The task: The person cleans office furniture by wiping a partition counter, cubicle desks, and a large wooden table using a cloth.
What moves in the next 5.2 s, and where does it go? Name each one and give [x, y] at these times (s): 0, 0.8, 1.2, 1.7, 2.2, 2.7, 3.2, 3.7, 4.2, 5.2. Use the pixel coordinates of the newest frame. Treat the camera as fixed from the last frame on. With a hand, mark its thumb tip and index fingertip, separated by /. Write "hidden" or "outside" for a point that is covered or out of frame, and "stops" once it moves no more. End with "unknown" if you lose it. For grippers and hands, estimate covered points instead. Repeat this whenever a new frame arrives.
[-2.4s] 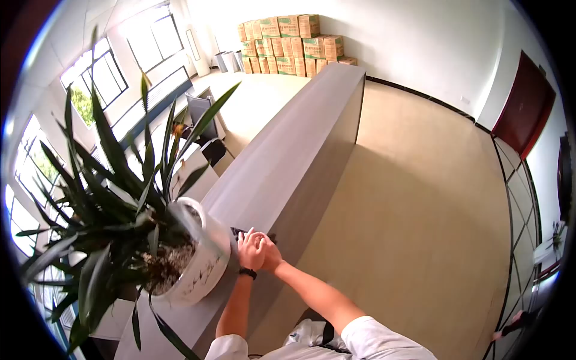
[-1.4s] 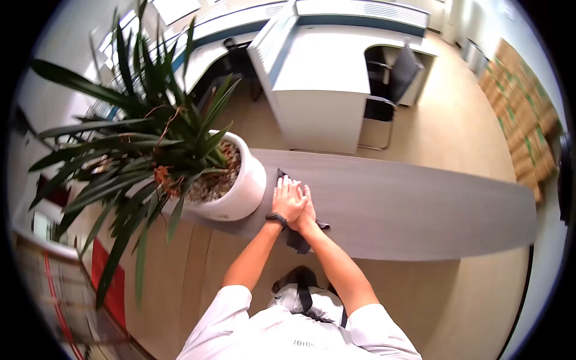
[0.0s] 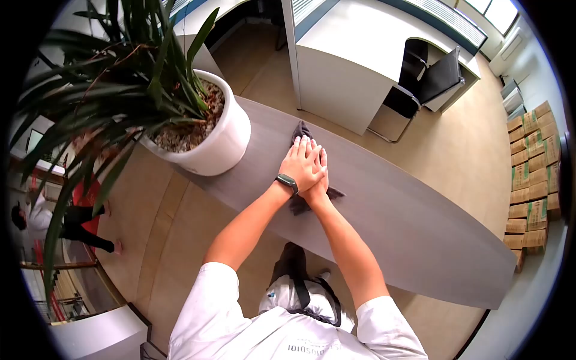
dark gray cleaning cloth: [309, 175] [337, 217] [335, 216] [340, 221] [359, 246] [362, 247] [366, 235] [368, 195] [355, 202] [440, 264]
left hand: [324, 168]/[318, 144] [346, 227]/[343, 202] [348, 225]/[345, 202] [352, 239]/[350, 214] [364, 261]/[364, 236] [357, 271]/[371, 247] [358, 255]/[378, 229] [378, 189]/[389, 163] [357, 206]/[366, 179] [434, 274]/[451, 257]
right hand: [293, 168]/[299, 143] [271, 245]/[266, 230] [269, 235]/[263, 234] [295, 262]/[285, 252] [320, 300]/[315, 276] [351, 302]/[364, 285] [338, 266]/[367, 240] [360, 192]/[385, 173] [338, 219]/[364, 197] [423, 274]/[447, 265]

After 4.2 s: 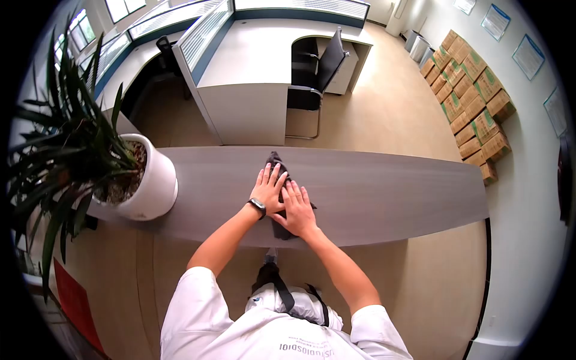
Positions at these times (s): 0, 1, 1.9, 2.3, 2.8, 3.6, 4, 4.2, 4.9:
dark gray cleaning cloth: [282, 195] [396, 211] [244, 205] [316, 201] [440, 195] [386, 210] [426, 220] [453, 209] [477, 200]
left hand: [286, 199]/[283, 172] [397, 222]/[405, 200] [249, 208]/[230, 193] [317, 204]/[299, 188] [438, 203]/[439, 193] [386, 321]/[381, 317] [424, 299]/[421, 295] [451, 267]/[450, 260] [465, 214]/[465, 214]
right hand: [273, 216]/[285, 187] [384, 228]/[403, 209] [255, 229]/[244, 204] [330, 223]/[322, 199] [435, 205]/[440, 188] [383, 219]/[387, 198] [427, 224]/[429, 208] [452, 216]/[456, 202] [477, 201]/[481, 189]

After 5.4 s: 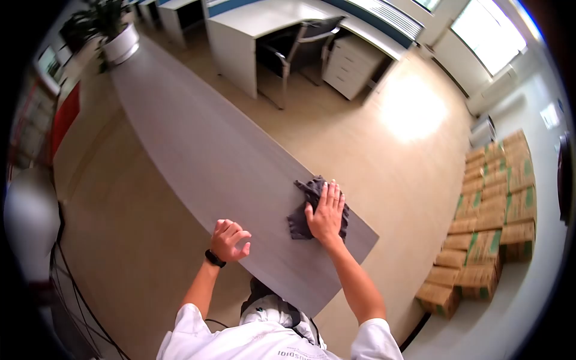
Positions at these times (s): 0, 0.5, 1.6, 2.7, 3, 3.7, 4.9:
dark gray cleaning cloth: [314, 209] [310, 230] [279, 166] [167, 83] [153, 66] [145, 49] [138, 47]
left hand: [247, 242]/[246, 236] [314, 239]/[305, 221] [297, 167]/[277, 154] [174, 82]/[167, 77] [159, 65]/[154, 61] [149, 48]/[146, 45] [140, 46]/[135, 48]
right hand: [309, 206]/[328, 186] [306, 252]/[306, 225] [296, 185]/[280, 163] [176, 90]/[170, 83] [160, 71]/[156, 66] [150, 55]/[148, 50] [144, 46]/[139, 47]

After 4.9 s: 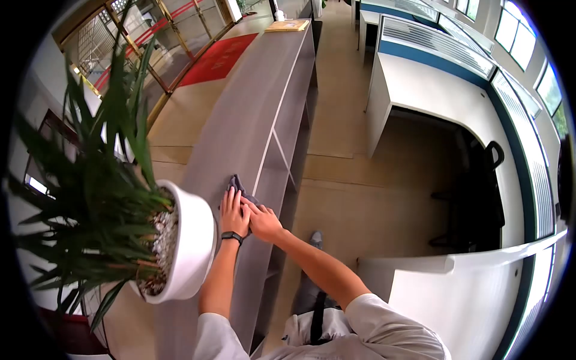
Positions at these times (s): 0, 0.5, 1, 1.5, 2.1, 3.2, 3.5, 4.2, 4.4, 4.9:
dark gray cleaning cloth: [241, 200] [255, 135] [272, 106] [285, 75] [290, 52] [310, 41] [326, 33] [362, 47] [363, 36] [359, 26]
left hand: [245, 205]/[238, 191] [259, 139]/[257, 128] [276, 110]/[273, 100] [290, 77]/[286, 70] [295, 53]/[292, 50] [308, 39]/[309, 39] [327, 32]/[325, 33] [342, 41]/[341, 41] [344, 36]/[344, 37] [355, 27]/[356, 25]
right hand: [249, 219]/[243, 204] [259, 152]/[256, 141] [274, 120]/[274, 112] [290, 84]/[287, 78] [293, 58]/[291, 55] [310, 43]/[307, 43] [328, 34]/[327, 35] [365, 46]/[363, 47] [364, 35]/[365, 37] [358, 30]/[359, 28]

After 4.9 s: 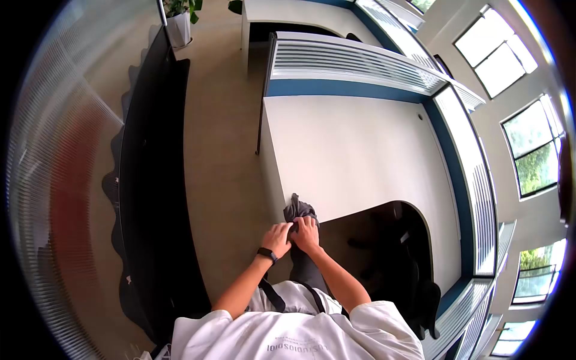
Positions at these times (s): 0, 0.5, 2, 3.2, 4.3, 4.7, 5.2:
dark gray cleaning cloth: [299, 213] [297, 190] [300, 167] [325, 187] [301, 105] [325, 155] [344, 198]
left hand: [289, 239]/[291, 224] [286, 194]/[284, 192] [291, 176]/[287, 169] [315, 186]/[313, 184] [294, 108]/[291, 103] [315, 159]/[312, 152] [337, 206]/[334, 199]
right hand: [293, 232]/[296, 220] [293, 198]/[292, 193] [296, 177]/[294, 170] [323, 191]/[320, 185] [300, 105]/[298, 102] [324, 158]/[324, 154] [343, 207]/[343, 203]

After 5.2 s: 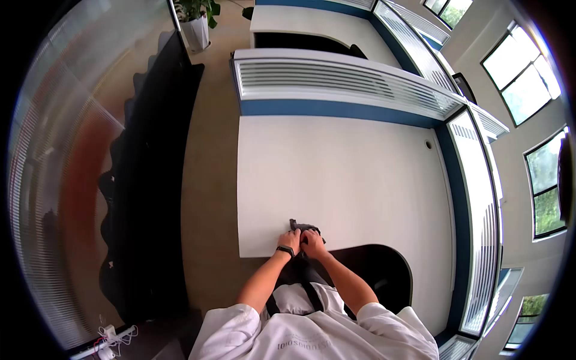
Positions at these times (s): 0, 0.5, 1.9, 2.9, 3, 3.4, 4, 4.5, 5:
dark gray cleaning cloth: [306, 234] [307, 236] [317, 158] [328, 240] [328, 238] [334, 222] [326, 162] [319, 128] [343, 200]
left hand: [298, 241]/[296, 233] [300, 236]/[299, 234] [308, 158]/[307, 156] [322, 249]/[320, 243] [322, 247]/[321, 242] [325, 226]/[325, 223] [316, 164]/[315, 158] [310, 129]/[307, 127] [335, 208]/[333, 200]
right hand: [302, 244]/[302, 240] [303, 240]/[304, 236] [315, 158]/[315, 156] [325, 248]/[327, 246] [325, 247]/[327, 245] [329, 227]/[331, 224] [324, 158]/[324, 155] [317, 124]/[317, 123] [343, 199]/[344, 198]

